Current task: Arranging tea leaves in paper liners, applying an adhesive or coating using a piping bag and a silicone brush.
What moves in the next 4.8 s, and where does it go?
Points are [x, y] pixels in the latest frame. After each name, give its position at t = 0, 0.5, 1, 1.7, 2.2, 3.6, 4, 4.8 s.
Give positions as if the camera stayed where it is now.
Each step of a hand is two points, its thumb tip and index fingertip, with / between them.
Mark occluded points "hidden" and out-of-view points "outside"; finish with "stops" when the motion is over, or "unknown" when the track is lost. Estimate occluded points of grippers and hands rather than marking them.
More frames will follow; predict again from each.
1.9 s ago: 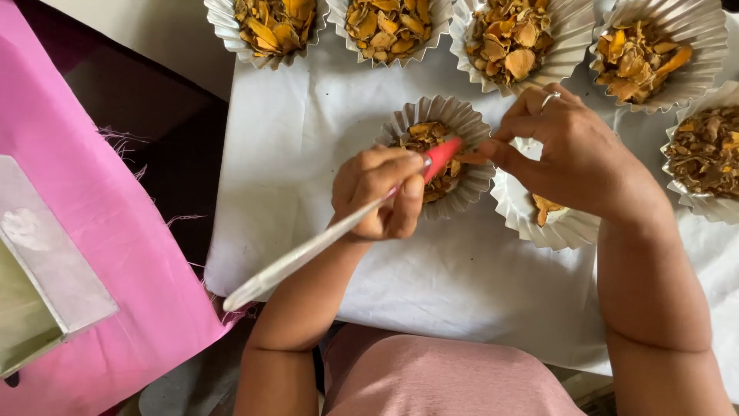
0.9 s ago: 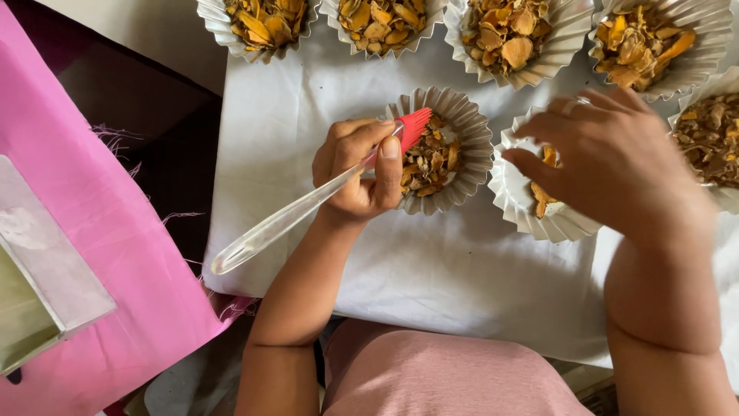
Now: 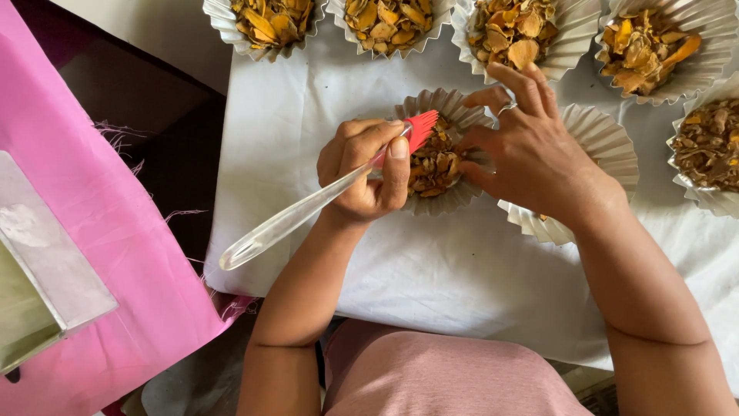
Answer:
red silicone brush with clear handle: [333, 190] [328, 195] [326, 209] [325, 185] [329, 191] [325, 189] [332, 188] [325, 208]
left hand: [397, 143]/[395, 125] [395, 147]/[393, 128] [399, 166]/[395, 148] [396, 144]/[395, 126] [396, 145]/[397, 128] [395, 137]/[397, 123] [399, 139]/[401, 126] [397, 161]/[389, 141]
right hand: [459, 165]/[462, 147] [467, 165]/[475, 156] [478, 140]/[476, 129] [467, 152]/[475, 144] [464, 139]/[476, 136] [642, 251]/[653, 206] [448, 172]/[454, 165] [475, 154]/[469, 131]

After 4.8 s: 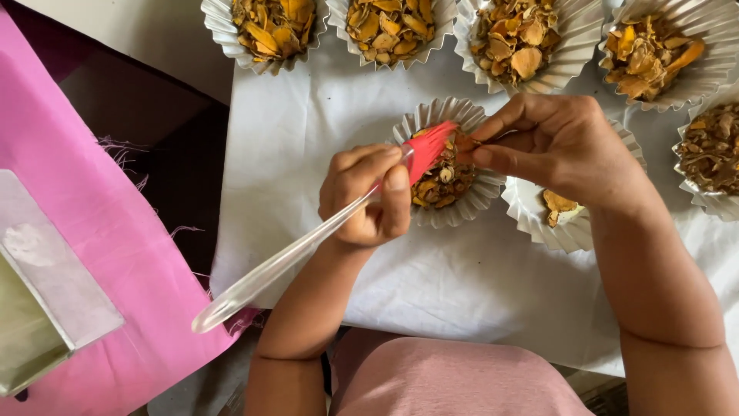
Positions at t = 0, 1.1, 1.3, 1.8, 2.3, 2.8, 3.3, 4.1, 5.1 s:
red silicone brush with clear handle: [330, 225] [335, 208] [334, 211] [327, 229] [337, 217] [337, 220] [335, 222] [346, 223] [346, 137]
round dried brown slice: hidden hidden [454, 158] [466, 146] hidden hidden hidden hidden hidden
left hand: [402, 176]/[393, 156] [401, 154]/[394, 135] [401, 159]/[393, 139] [395, 175]/[386, 159] [404, 165]/[397, 144] [403, 166]/[396, 145] [404, 167]/[402, 148] [410, 180]/[405, 162] [410, 128]/[416, 122]
right hand: [479, 165]/[472, 142] [461, 156]/[449, 149] [458, 167]/[446, 147] [483, 156]/[462, 137] [545, 173]/[545, 147] [448, 185]/[450, 178] [441, 187]/[460, 181] [480, 169]/[474, 152] [551, 137]/[536, 123]

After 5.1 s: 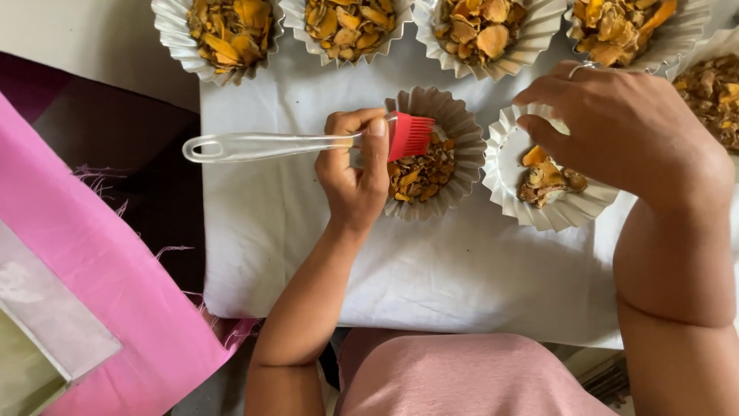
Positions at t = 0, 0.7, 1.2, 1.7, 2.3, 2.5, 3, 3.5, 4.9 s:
red silicone brush with clear handle: [312, 142] [312, 141] [285, 156] [285, 169] [305, 157] [315, 190] [312, 192] [302, 195] [324, 201]
small dried slice: hidden hidden hidden [455, 152] [459, 156] [462, 159] [567, 161] hidden hidden
left hand: [375, 126]/[383, 118] [369, 130]/[376, 120] [339, 131]/[347, 123] [339, 145]/[345, 132] [376, 141]/[384, 137] [386, 161]/[387, 146] [383, 152]/[379, 136] [373, 149]/[370, 136] [398, 161]/[391, 144]
right hand: [525, 118]/[511, 104] [504, 118]/[509, 109] [411, 174]/[411, 166] [469, 158]/[464, 145] [476, 161]/[471, 154] [475, 163]/[470, 152] [570, 169]/[587, 149] [434, 172]/[434, 154] [526, 164]/[522, 150]

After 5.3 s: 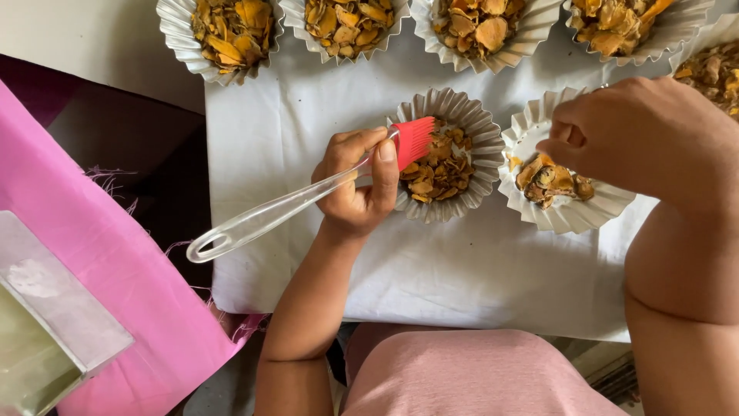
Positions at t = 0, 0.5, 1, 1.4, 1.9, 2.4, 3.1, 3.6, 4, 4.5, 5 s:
red silicone brush with clear handle: [314, 191] [299, 203] [298, 201] [304, 209] [326, 206] [324, 193] [325, 205] [320, 203] [321, 204] [317, 231] [341, 245]
dried orange slice: hidden hidden hidden [445, 148] [455, 135] [529, 157] hidden hidden hidden hidden hidden
left hand: [385, 149]/[376, 132] [365, 151]/[357, 135] [365, 145]/[361, 131] [369, 157]/[359, 144] [390, 167]/[385, 153] [394, 152]/[388, 137] [390, 152]/[387, 140] [387, 149]/[385, 139] [388, 151]/[386, 138] [368, 198]/[353, 169] [388, 196]/[386, 175]
right hand: [555, 140]/[602, 154] [458, 158]/[452, 132] [418, 178]/[429, 169] [459, 157]/[440, 138] [468, 150]/[457, 136] [543, 159]/[570, 171] [443, 170]/[463, 157] [456, 169]/[467, 159] [455, 168]/[457, 155] [460, 156]/[449, 139] [461, 154]/[450, 140]

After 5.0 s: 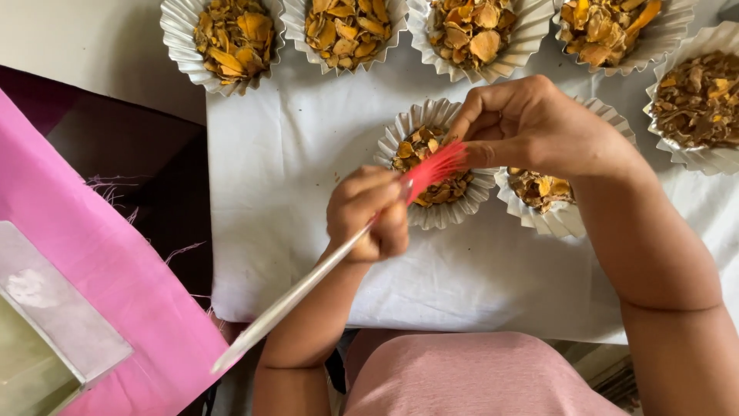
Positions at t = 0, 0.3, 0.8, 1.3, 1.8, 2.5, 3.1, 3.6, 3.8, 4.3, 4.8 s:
red silicone brush with clear handle: [344, 250] [313, 220] [301, 224] [309, 224] [309, 226] [372, 227] [339, 193] [341, 199] [324, 230] [336, 226] [338, 223]
left hand: [390, 202]/[388, 182] [381, 173]/[373, 158] [365, 175]/[358, 159] [374, 173]/[372, 157] [373, 175]/[374, 160] [425, 175]/[420, 159] [400, 150]/[393, 138] [398, 151]/[395, 141] [387, 177]/[379, 161] [396, 175]/[384, 156] [397, 167]/[386, 151]
right hand: [459, 161]/[449, 148] [556, 168]/[551, 153] [431, 169]/[445, 141] [439, 163]/[457, 167] [438, 168]/[445, 164] [468, 160]/[462, 145] [483, 168]/[491, 153] [450, 170]/[458, 164] [465, 158]/[460, 152] [551, 160]/[547, 153] [462, 187]/[455, 154]

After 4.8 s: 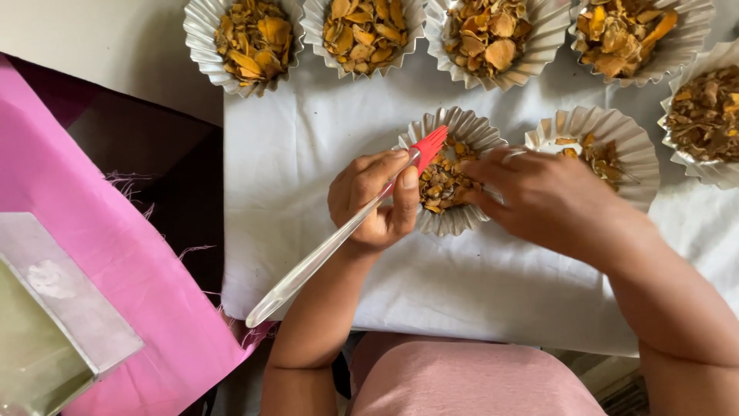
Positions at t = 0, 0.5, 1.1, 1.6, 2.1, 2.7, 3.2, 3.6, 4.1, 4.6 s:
red silicone brush with clear handle: [350, 226] [347, 225] [362, 222] [347, 227] [349, 221] [344, 220] [339, 231] [368, 251] [352, 228] [334, 224]
thin dried slice: hidden hidden [473, 153] [474, 144] [586, 168] hidden hidden hidden hidden hidden
left hand: [409, 173]/[398, 157] [407, 168]/[402, 153] [420, 184]/[415, 171] [412, 184]/[404, 166] [411, 172]/[402, 157] [406, 166]/[402, 153] [406, 186]/[399, 168] [421, 208]/[411, 187] [411, 177]/[401, 161] [394, 169]/[381, 153]
right hand: [472, 193]/[465, 160] [445, 184]/[450, 176] [479, 168]/[468, 155] [479, 157]/[473, 143] [590, 176]/[583, 155] [447, 176]/[450, 167] [465, 159]/[458, 151] [479, 153]/[472, 138] [571, 177]/[565, 167] [435, 198]/[437, 155]

